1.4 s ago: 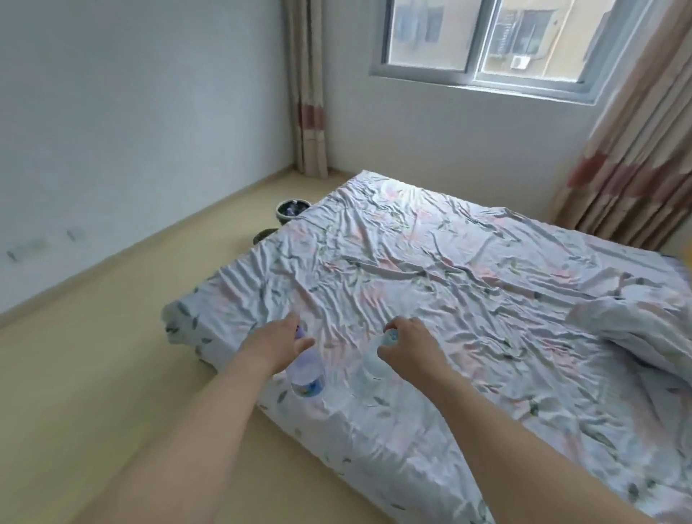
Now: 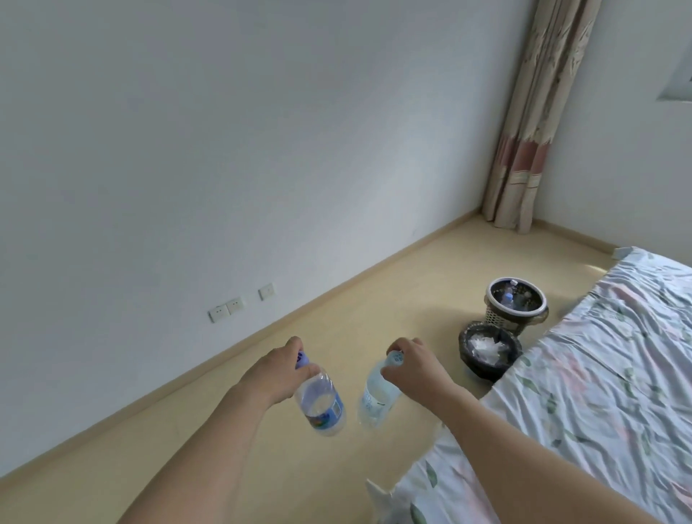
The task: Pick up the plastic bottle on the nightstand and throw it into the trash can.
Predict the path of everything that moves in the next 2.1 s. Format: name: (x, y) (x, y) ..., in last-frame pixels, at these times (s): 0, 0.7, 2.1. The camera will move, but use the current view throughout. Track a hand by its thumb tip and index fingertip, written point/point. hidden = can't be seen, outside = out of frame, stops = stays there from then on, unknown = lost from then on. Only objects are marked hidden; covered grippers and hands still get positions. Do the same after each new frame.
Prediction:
clear plastic bottle with blue cap and blue label: (319, 399) (330, 233) (516, 210)
clear plastic bottle with pale teal cap and label: (379, 392) (368, 238) (534, 216)
left hand: (317, 364)/(297, 364) (331, 219)/(322, 218) (521, 205)/(519, 204)
right hand: (387, 365)/(387, 355) (375, 228)/(376, 225) (537, 217)/(542, 218)

